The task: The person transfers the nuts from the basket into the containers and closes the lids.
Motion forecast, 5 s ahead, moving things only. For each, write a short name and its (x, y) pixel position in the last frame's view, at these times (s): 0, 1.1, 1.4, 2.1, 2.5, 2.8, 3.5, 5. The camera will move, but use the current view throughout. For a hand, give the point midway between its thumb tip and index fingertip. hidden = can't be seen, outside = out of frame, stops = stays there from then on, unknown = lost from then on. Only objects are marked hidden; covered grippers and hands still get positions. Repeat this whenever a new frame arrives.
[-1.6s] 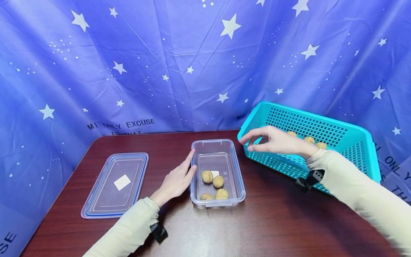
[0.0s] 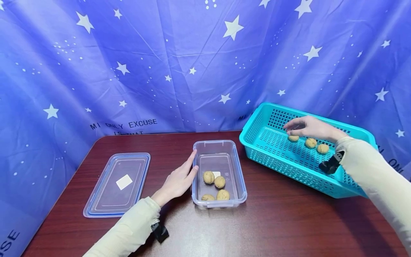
walnut: (293, 138) (293, 137) (293, 137) (291, 142) (292, 134) (292, 130) (286, 122) (249, 138)
right hand: (290, 130) (298, 135) (297, 137) (295, 142) (295, 134) (295, 130) (290, 121) (251, 140)

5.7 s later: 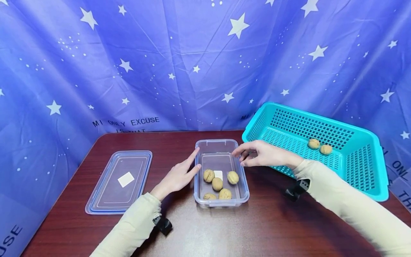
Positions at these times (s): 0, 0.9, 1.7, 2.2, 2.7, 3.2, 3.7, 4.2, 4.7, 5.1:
right hand: (240, 161) (261, 145) (292, 133) (298, 133) (305, 137) (311, 136) (317, 135) (313, 142) (310, 146) (308, 142)

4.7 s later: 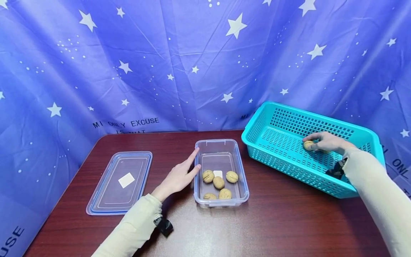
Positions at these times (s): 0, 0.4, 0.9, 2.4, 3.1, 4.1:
walnut: (308, 145) (306, 143) (303, 136) (273, 132) (247, 148) (225, 161)
right hand: (310, 145) (307, 141) (305, 134) (275, 130) (249, 147) (237, 162)

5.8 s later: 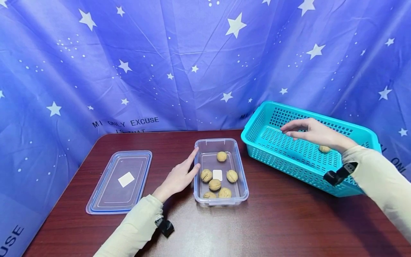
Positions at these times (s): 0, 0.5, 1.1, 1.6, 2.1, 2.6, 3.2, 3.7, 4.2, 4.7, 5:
walnut: (325, 148) (325, 148) (325, 148) (325, 148) (325, 147) (312, 149) (310, 143) (309, 137) (306, 129) (293, 127) (282, 130)
right hand: (289, 132) (303, 128) (318, 130) (325, 131) (323, 140) (314, 148) (312, 141) (311, 135) (309, 127) (294, 125) (283, 128)

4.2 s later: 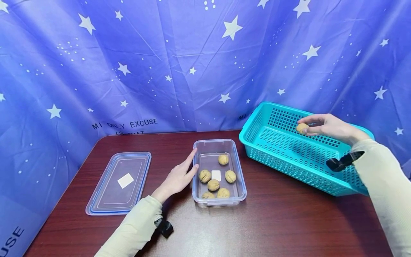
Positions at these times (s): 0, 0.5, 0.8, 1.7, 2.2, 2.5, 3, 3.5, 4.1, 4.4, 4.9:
walnut: (302, 128) (289, 127) (279, 130) (244, 148) (223, 171) (216, 178) stops
right hand: (305, 127) (291, 125) (280, 128) (245, 148) (228, 162) (227, 164) (202, 168) (188, 168) (180, 170) (167, 170) (152, 173)

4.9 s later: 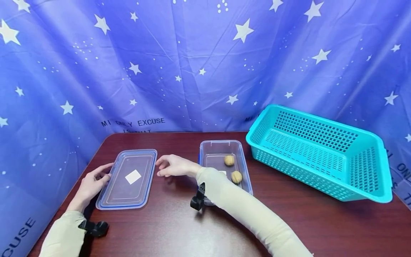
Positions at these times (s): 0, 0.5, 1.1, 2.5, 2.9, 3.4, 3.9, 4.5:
clear plastic lid with blue rim: (129, 178) (141, 176) (152, 164) (205, 150) (219, 141) (219, 120) (223, 130) (224, 156)
left hand: (113, 170) (122, 169) (134, 161) (182, 148) (193, 138) (194, 127) (194, 141) (201, 164)
right hand: (160, 171) (168, 167) (174, 151) (229, 138) (245, 132) (250, 122) (253, 138) (254, 159)

